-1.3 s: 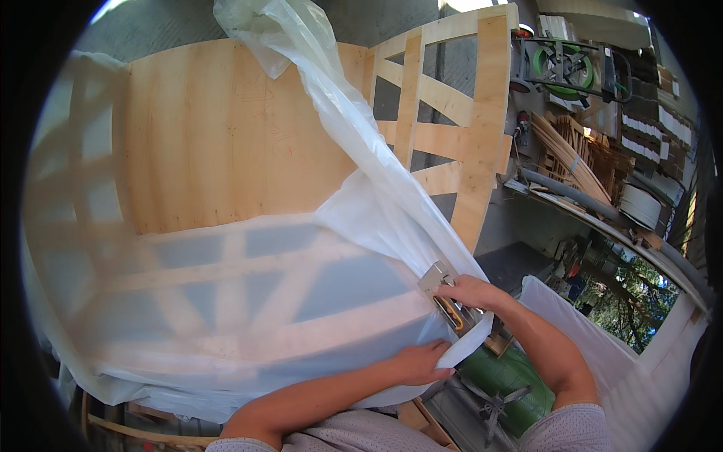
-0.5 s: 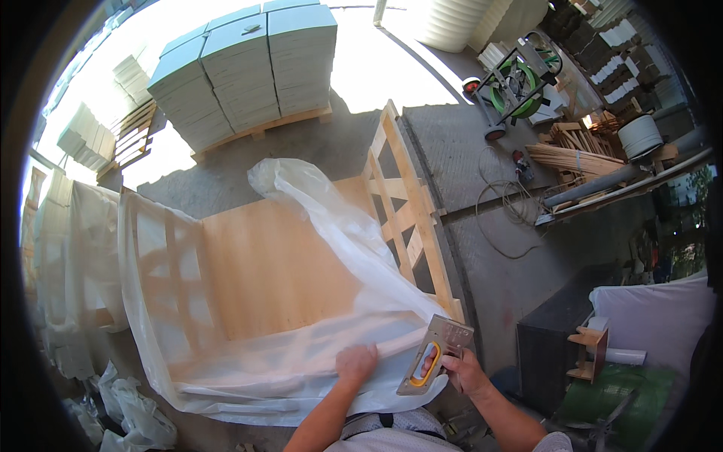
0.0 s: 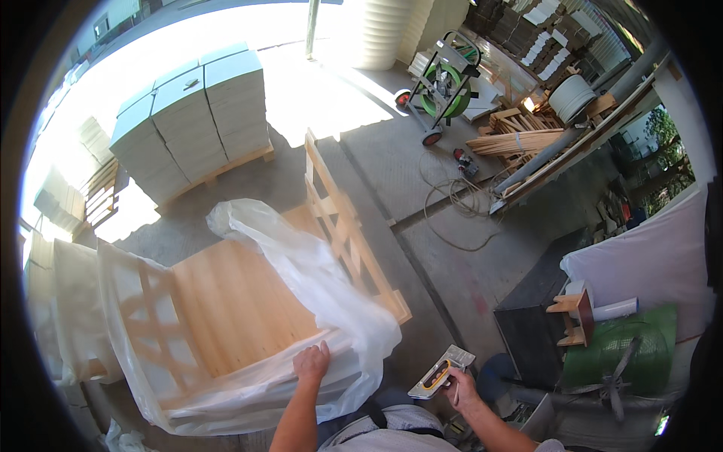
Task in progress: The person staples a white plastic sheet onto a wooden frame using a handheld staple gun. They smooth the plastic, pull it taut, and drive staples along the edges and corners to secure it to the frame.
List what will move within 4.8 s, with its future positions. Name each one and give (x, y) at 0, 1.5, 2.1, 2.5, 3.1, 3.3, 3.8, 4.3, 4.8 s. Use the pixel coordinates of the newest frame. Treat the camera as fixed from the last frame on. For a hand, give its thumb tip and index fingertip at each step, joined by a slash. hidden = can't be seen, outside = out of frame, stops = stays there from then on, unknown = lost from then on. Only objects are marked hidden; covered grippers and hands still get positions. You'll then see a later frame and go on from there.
metal staple gun with yellow grip: (441, 372) (417, 209) (367, 159) (301, 151) (300, 207) (284, 178) (294, 139) (271, 177) (282, 253)
translucent white plastic sheet: (311, 339) (304, 344) (298, 317) (322, 299) (337, 303) (340, 292) (343, 272) (348, 282) (357, 272)
left hand: (324, 343)/(318, 355) (320, 353)/(318, 366) (324, 296)/(320, 303) (393, 221)/(381, 227) (398, 215)/(378, 220) (394, 213)/(379, 218) (396, 192)/(401, 198) (319, 186)/(319, 196) (325, 169)/(322, 175)
right hand: (451, 369)/(444, 369) (422, 208)/(423, 213) (370, 155)/(370, 160) (305, 144)/(305, 153) (300, 208)/(302, 202) (286, 179)/(288, 172) (299, 131)/(300, 127) (278, 169)/(271, 169) (289, 247)/(281, 247)

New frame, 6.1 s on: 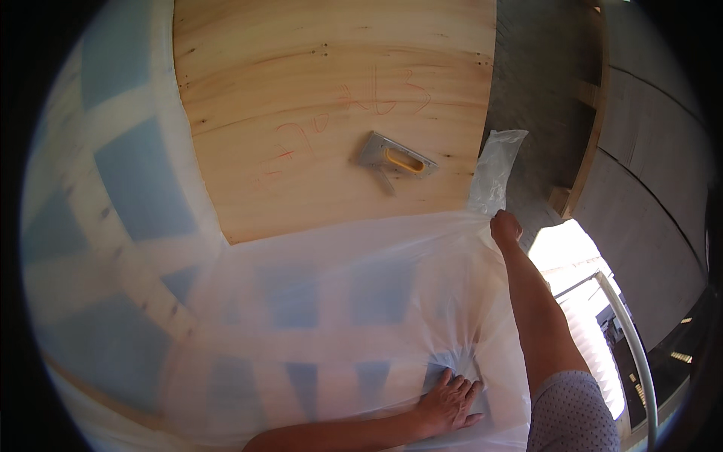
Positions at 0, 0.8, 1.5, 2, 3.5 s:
metal staple gun with yellow grip: (394, 158) (394, 158) (394, 158) (394, 158) (465, 229)
translucent white plastic sheet: (282, 316) (277, 320) (255, 326) (287, 307) (309, 311)
left hand: (479, 409)/(474, 385) (482, 412)/(480, 406) (251, 257)/(238, 252) (358, 252)/(349, 236) (427, 274)/(418, 253)
right hand: (494, 219)/(497, 219) (485, 240)/(485, 242) (486, 244)/(487, 243) (476, 247)/(476, 247) (458, 223)/(471, 232)

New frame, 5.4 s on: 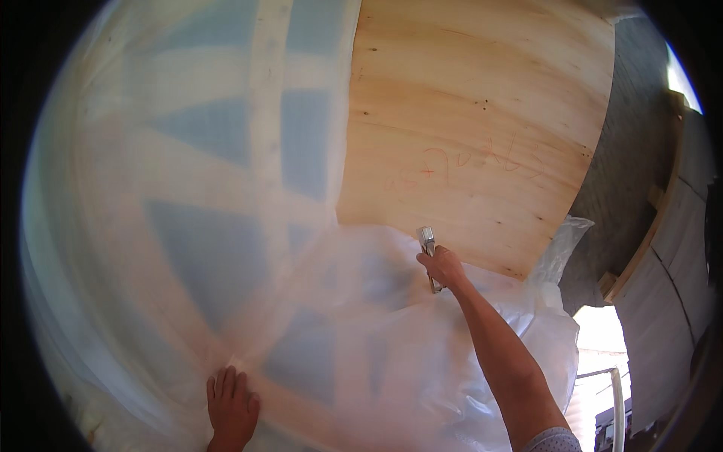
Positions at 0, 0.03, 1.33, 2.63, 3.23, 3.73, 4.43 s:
metal staple gun with yellow grip: (429, 257) (425, 255) (364, 230) (292, 333) (289, 371) (554, 374) (585, 411)
translucent white plastic sheet: (288, 282) (288, 283) (291, 273) (231, 318) (254, 324) (317, 372) (391, 405)
left hand: (256, 394)/(242, 373) (255, 396)/(241, 376) (265, 391)/(262, 378) (243, 425)/(233, 407) (247, 420)/(237, 403) outside outside
right hand: (422, 256)/(435, 265) (417, 255)/(430, 265) (354, 226)/(364, 239) (274, 337)/(303, 340) (272, 370)/(297, 374) (547, 381)/(553, 374) (588, 423)/(578, 413)

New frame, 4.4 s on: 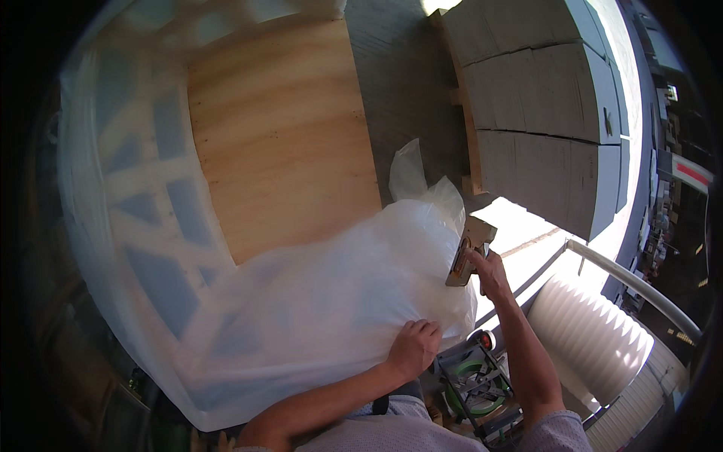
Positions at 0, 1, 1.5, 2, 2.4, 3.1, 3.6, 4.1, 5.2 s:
metal staple gun with yellow grip: (470, 251) hidden hidden (451, 245) (399, 264) (413, 263) (350, 264) (319, 282) (460, 310)
translucent white plastic sheet: (282, 316) (287, 313) (290, 319) (289, 316) (290, 314) (298, 314) (281, 328) (273, 329) (309, 318)
left hand: (436, 343)/(439, 335) (458, 380)/(459, 372) (470, 341)/(469, 337) (480, 351)/(480, 348) (481, 353)/(481, 348) (487, 356)/(486, 351) (493, 352)/(495, 343) (488, 338)/(498, 329) (483, 356)/(483, 353)
right hand: (471, 250)/(467, 257) (454, 335)/(463, 338) (457, 344)/(463, 346) (448, 255)/(457, 253) (392, 261)/(404, 262) (397, 259)/(413, 262) (341, 265)/(362, 267) (306, 280)/(326, 283) (442, 314)/(466, 311)

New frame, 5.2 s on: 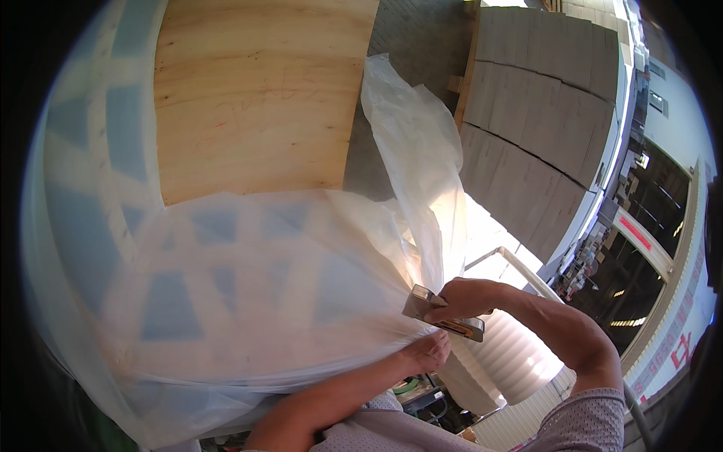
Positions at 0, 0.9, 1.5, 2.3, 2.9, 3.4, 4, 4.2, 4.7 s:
metal staple gun with yellow grip: (443, 314) (440, 256) (357, 319) (324, 364) (274, 365) (258, 359) (185, 357) (162, 355) (176, 370)
translucent white plastic sheet: (249, 288) (266, 270) (272, 268) (316, 278) (326, 306) (307, 311) (259, 311) (252, 324) (232, 363)
left hand: (440, 354)/(439, 351) (417, 349)/(420, 341) (363, 385)/(363, 375) (339, 346)/(324, 329) (303, 381)/(296, 361) (266, 391)/(251, 377) (204, 395)/(194, 370) (182, 388)/(171, 372) (195, 397)/(190, 387)
right hand: (427, 318)/(445, 315) (441, 270)/(442, 269) (349, 328)/(347, 331) (317, 368)/(311, 368) (274, 373)/(270, 368) (252, 370)/(248, 364) (175, 359)/(171, 352) (164, 362)/(160, 355) (171, 377)/(167, 368)

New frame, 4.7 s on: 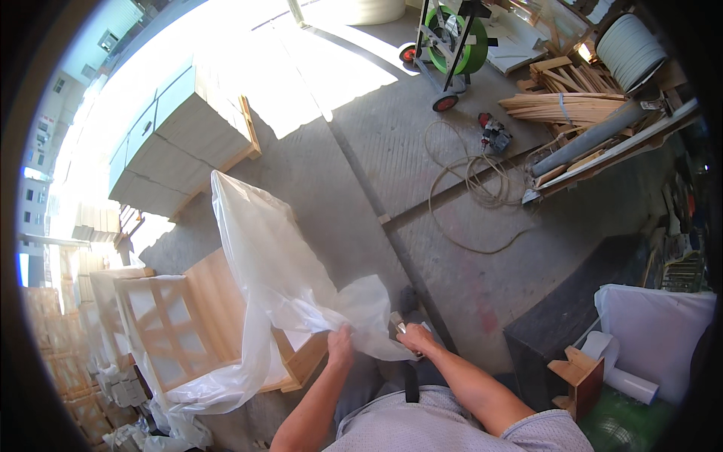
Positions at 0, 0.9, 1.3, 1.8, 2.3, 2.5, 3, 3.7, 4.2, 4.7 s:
metal staple gun with yellow grip: (400, 328) (385, 372) (392, 395) (440, 402) (406, 406) (394, 404) (344, 412) (258, 402) (268, 397) (397, 441)
translucent white plastic sheet: (277, 288) (273, 327) (274, 327) (272, 331) (275, 351) (269, 349) (264, 370) (264, 371) (260, 364) (253, 368)
left hand: (347, 322)/(354, 323) (304, 385)/(306, 372) (325, 394)/(324, 391) (362, 380)/(362, 372) (304, 419)/(301, 414) (294, 418)/(291, 414) (231, 392)/(229, 387) (209, 371)/(214, 368) (227, 390)/(221, 377) (240, 354)/(242, 348)
right hand: (400, 336)/(408, 336) (380, 380)/(385, 376) (387, 403)/(391, 398) (436, 406)/(433, 405) (403, 410)/(404, 414) (390, 410)/(392, 412) (340, 415)/(341, 417) (275, 397)/(264, 392) (283, 394)/(276, 393) (403, 437)/(399, 436)

